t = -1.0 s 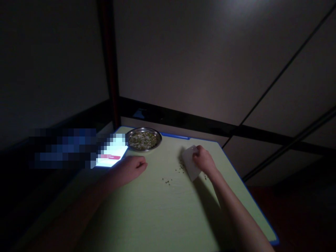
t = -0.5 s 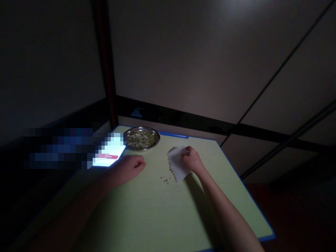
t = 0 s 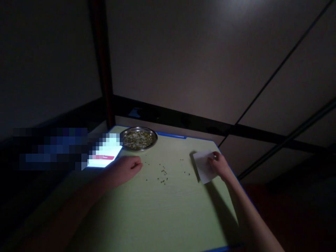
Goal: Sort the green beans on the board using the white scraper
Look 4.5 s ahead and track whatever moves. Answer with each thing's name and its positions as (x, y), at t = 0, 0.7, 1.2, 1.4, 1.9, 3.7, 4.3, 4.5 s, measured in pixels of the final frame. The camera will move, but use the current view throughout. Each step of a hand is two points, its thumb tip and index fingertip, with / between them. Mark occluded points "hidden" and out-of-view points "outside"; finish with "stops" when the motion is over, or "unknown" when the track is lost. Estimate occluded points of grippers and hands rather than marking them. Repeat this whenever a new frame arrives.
white plastic scraper: (204, 167) (197, 165) (189, 162) (188, 176) (199, 186) hidden (215, 198) (208, 203)
right hand: (209, 158)/(208, 155) (203, 159)/(204, 155) (192, 156)/(190, 152) (190, 168)/(186, 164) (202, 178)/(197, 174) unknown

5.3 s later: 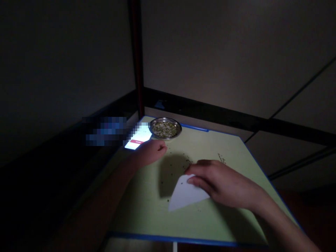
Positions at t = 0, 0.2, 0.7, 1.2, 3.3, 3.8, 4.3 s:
white plastic scraper: (186, 194) (165, 207) (174, 169) (218, 178) (154, 212) (152, 221) (162, 206)
left hand: (166, 148)/(162, 154) (164, 147)/(160, 152) (163, 146)/(159, 152) (163, 146)/(160, 151) (124, 167)/(125, 170) (125, 168)/(125, 171) unknown
right hand: (191, 182)/(186, 187) (165, 193)/(161, 199) (175, 159)/(171, 161) (216, 160)/(216, 163) (144, 193)/(147, 189) (145, 198)/(149, 193) (155, 188)/(159, 183)

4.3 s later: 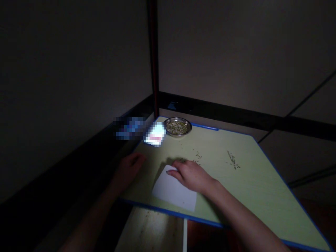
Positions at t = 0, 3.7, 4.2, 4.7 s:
white plastic scraper: (174, 189) (173, 143) (198, 159) (239, 159)
scattered green beans: (197, 157) (197, 157) (204, 181) (214, 176)
right hand: (168, 174)/(172, 171) (185, 147)/(180, 146) (209, 165)/(196, 161) (242, 161)/(232, 155)

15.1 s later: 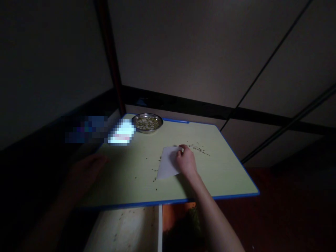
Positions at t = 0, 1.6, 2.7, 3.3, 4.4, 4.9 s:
white plastic scraper: (169, 162) (138, 164) (137, 173) (186, 145) (214, 174) (196, 167)
left hand: (105, 160)/(105, 161) (93, 157)/(94, 161) (97, 159)/(97, 161) unknown
right hand: (178, 153)/(178, 147) (146, 145)/(150, 148) (140, 153)/(145, 155) (190, 133)/(192, 136) (217, 158)/(217, 162) (204, 154)/(204, 158)

